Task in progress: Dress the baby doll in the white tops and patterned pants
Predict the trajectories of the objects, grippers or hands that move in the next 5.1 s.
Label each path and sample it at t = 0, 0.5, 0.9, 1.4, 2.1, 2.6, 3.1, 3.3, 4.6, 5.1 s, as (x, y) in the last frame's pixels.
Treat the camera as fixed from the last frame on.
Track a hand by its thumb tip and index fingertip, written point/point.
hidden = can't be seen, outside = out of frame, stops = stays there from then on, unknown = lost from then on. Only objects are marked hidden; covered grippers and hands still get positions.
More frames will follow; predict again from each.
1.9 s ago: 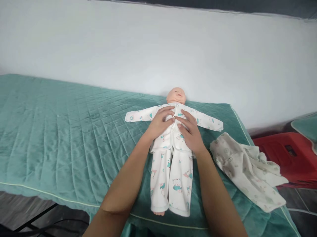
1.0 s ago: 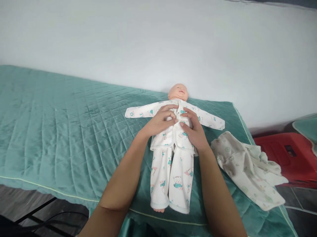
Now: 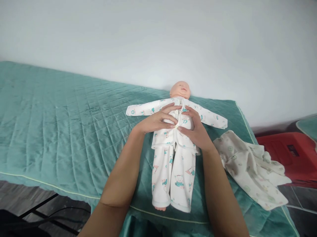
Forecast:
white patterned baby top: (177, 129) (176, 129) (177, 129) (176, 130) (176, 129) (176, 129) (176, 128) (176, 128) (175, 128) (156, 123)
left hand: (176, 128)/(178, 127) (175, 127)/(178, 127) (176, 127)/(178, 126) (177, 128)/(177, 127) (178, 122)/(178, 126) (180, 121)/(185, 112) (178, 116)/(179, 113) (178, 113)/(176, 114) (179, 114)/(178, 114) (153, 100)/(150, 100)
right hand: (178, 128)/(182, 115) (178, 127)/(182, 115) (178, 126)/(182, 115) (178, 126)/(182, 115) (179, 126)/(183, 114) (183, 124)/(184, 110) (183, 124)/(184, 110) (184, 123)/(176, 120) (187, 118)/(192, 115) (209, 114)/(205, 119)

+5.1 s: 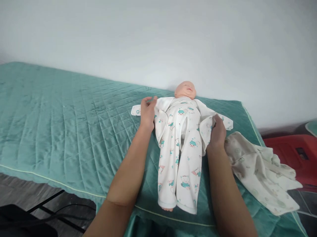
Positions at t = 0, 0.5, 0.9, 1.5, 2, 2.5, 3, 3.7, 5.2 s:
baby doll: (183, 115) (183, 115) (183, 115) (183, 115) (183, 115) (184, 117) (184, 116) (187, 121) (187, 118)
white patterned baby top: (161, 123) (159, 123) (159, 131) (158, 125) (156, 124) (156, 125) (156, 125) (159, 125) (159, 127)
right hand: (216, 115)/(211, 119) (213, 121)/(217, 117) (202, 117)/(204, 109) (213, 110)/(211, 111) (206, 106)/(204, 96) (160, 107)/(158, 105) (158, 108)/(159, 105) (164, 110)/(164, 105) (206, 111)/(205, 106)

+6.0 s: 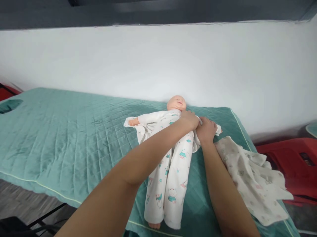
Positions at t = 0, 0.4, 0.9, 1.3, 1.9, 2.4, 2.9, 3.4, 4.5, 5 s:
baby doll: (173, 122) (168, 120) (167, 119) (162, 117) (160, 120) (162, 124) (156, 122) stops
white patterned baby top: (196, 140) (192, 136) (192, 136) (191, 135) (192, 134) (190, 136) stops
patterned baby pants: (171, 167) (171, 167) (171, 167) (171, 167) (171, 167) (171, 167) (171, 167) (162, 163) (162, 167) (161, 169)
left hand: (194, 125)/(195, 123) (187, 122)/(189, 119) (188, 121)/(191, 120) (184, 115)/(188, 112) (183, 117)/(188, 112) (174, 120)/(175, 116) (157, 122)/(158, 114) (160, 124)/(159, 116) (157, 125)/(158, 125) (156, 127)/(158, 127)
right hand: (198, 122)/(197, 120) (202, 121)/(200, 120) (202, 120)/(200, 119) (205, 120)/(202, 119) (207, 120)/(208, 116) (194, 120)/(192, 116) (173, 123)/(172, 117) (163, 130)/(164, 118) (160, 134)/(166, 119) (160, 132)/(168, 130)

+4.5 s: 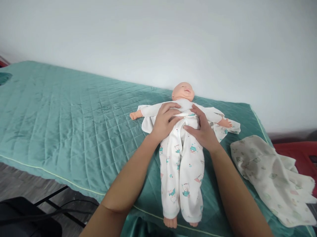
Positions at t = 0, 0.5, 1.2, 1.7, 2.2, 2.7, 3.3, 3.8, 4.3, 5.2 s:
left hand: (183, 118)/(182, 117) (182, 119)/(182, 119) (183, 118)/(177, 123) (182, 118)/(174, 126) (181, 117)/(173, 126) (180, 117)/(173, 126) (180, 116)/(173, 126) (179, 115)/(172, 125) (179, 115)/(172, 125) (171, 141)/(168, 141)
right hand: (184, 127)/(191, 111) (184, 125)/(193, 124) (186, 127)/(190, 129) (186, 129)/(188, 129) (185, 128)/(191, 133) (185, 128)/(191, 134) (185, 128)/(191, 133) (185, 128)/(191, 132) (184, 127)/(191, 133) (184, 138)/(192, 138)

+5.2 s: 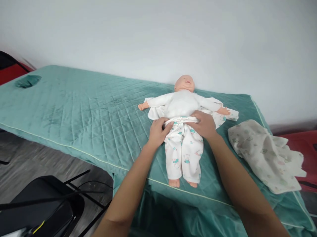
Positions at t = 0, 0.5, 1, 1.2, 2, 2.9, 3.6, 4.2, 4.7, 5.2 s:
patterned baby pants: (184, 146) (183, 148) (184, 147) (181, 137) (180, 136) (177, 140) (177, 143) (175, 167) (180, 213) (197, 227)
left hand: (172, 123)/(170, 125) (174, 126)/(168, 125) (173, 124)/(168, 120) (172, 115)/(168, 112) (173, 130)/(168, 130) (173, 147)/(168, 140) (171, 161)/(169, 138) (162, 179)/(163, 158) (148, 228)/(164, 193) (169, 206)/(152, 179)
right hand: (184, 121)/(191, 122) (190, 132)/(194, 135) (193, 132)/(197, 130) (190, 127)/(194, 122) (188, 120)/(194, 121) (188, 132)/(191, 132) (180, 164)/(185, 144) (187, 181)/(191, 175) (200, 222)/(208, 204) unknown

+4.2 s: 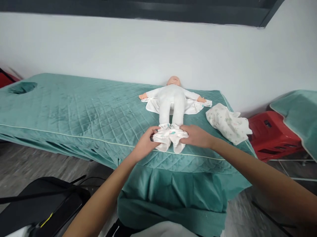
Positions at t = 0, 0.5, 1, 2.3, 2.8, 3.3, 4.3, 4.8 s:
baby doll: (172, 99) (172, 99) (172, 99) (172, 99) (172, 99) (172, 99) (171, 99) (166, 93)
patterned baby pants: (170, 136) (175, 147) (178, 119) (187, 127) (190, 116) (173, 93) (145, 119) (145, 119)
left hand: (162, 142)/(161, 129) (158, 150)/(164, 138) (168, 107)/(160, 104) (170, 117)/(172, 117) (169, 85)/(153, 95) (189, 41)/outside (166, 107)/(163, 106) (161, 92)/(166, 99)
right hand: (178, 140)/(181, 137) (183, 131)/(188, 134) (183, 110)/(191, 108) unknown

